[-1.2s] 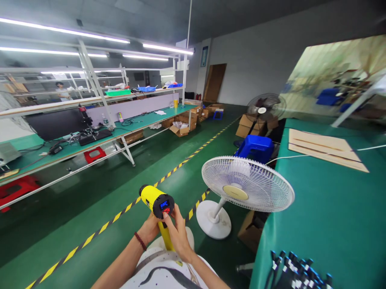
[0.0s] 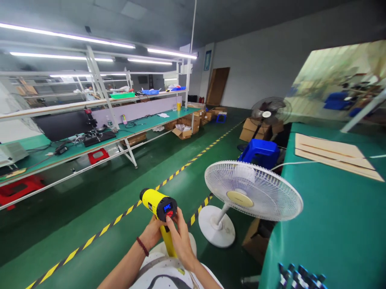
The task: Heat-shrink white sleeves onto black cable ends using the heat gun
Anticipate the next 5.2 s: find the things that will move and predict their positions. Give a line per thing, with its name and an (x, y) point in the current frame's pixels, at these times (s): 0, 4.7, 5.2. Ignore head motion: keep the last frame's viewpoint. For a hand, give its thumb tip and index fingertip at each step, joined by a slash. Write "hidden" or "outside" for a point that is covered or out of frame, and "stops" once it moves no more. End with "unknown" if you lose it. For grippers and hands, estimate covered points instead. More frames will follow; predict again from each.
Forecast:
yellow and black heat gun: (159, 205) (202, 172) outside
left hand: (170, 221)/(168, 212) (207, 193)/(206, 195) outside
right hand: (170, 216)/(172, 204) (190, 200)/(207, 201) outside

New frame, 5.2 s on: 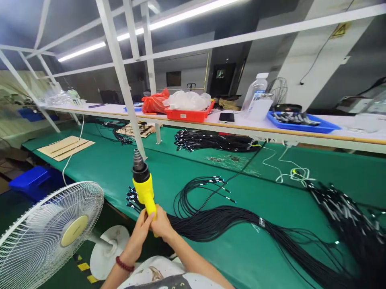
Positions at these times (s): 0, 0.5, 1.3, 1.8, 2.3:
yellow and black heat gun: (144, 188) (170, 168) (151, 161) (144, 171) (141, 165)
left hand: (154, 210)/(152, 206) (157, 210)/(157, 210) (149, 165)/(152, 159) (145, 174)/(151, 169) (143, 169)/(146, 163)
right hand: (148, 221)/(149, 214) (164, 185)/(166, 182) (165, 170)/(163, 169) (161, 183)/(162, 182) unknown

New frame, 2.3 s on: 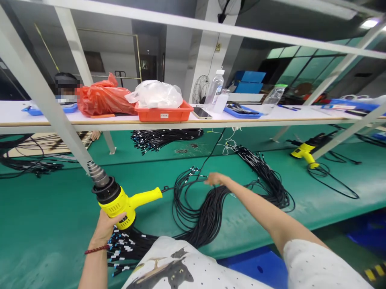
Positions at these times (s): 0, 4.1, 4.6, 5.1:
yellow and black heat gun: (118, 206) hidden hidden (148, 208)
black cable with white sleeve: hidden hidden (178, 207) (193, 188)

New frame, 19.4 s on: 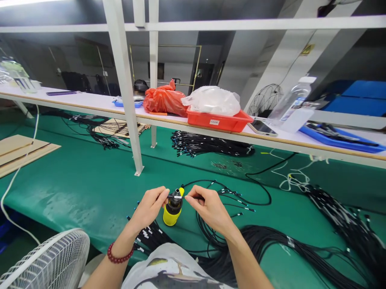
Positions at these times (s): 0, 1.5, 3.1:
black cable with white sleeve: (178, 197) (178, 189) (212, 173)
left hand: (169, 189)/(165, 205) (171, 185)/(167, 193) (159, 180)/(159, 180)
right hand: (187, 196)/(189, 203) (186, 189)/(186, 197) (217, 182)/(213, 180)

